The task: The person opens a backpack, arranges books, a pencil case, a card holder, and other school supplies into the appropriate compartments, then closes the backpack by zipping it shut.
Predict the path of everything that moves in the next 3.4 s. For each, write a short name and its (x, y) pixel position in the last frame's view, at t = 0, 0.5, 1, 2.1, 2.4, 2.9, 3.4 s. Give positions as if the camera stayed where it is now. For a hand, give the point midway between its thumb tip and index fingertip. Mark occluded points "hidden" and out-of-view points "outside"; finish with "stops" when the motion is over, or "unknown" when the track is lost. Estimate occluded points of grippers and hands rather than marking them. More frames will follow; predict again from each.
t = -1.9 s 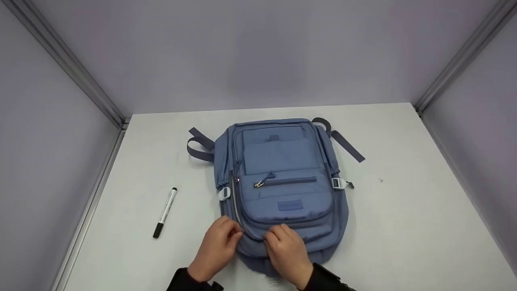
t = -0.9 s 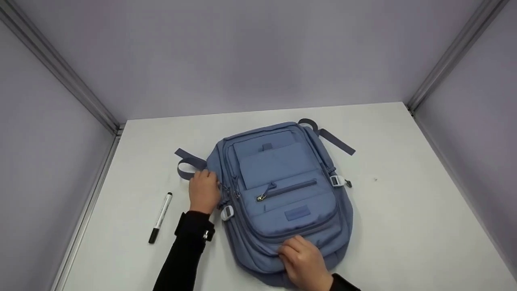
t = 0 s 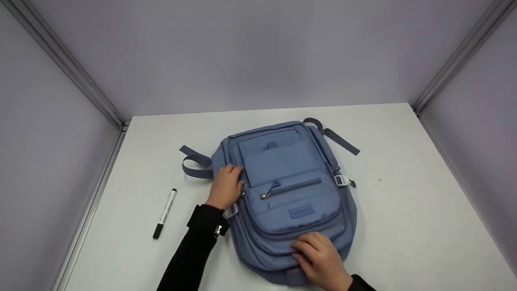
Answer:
left hand: (244, 173) (231, 193) (246, 222) (307, 248) (306, 246) (289, 243) (282, 230)
right hand: (292, 247) (307, 244) (307, 243) (306, 241) (302, 242) (296, 242) (300, 245)

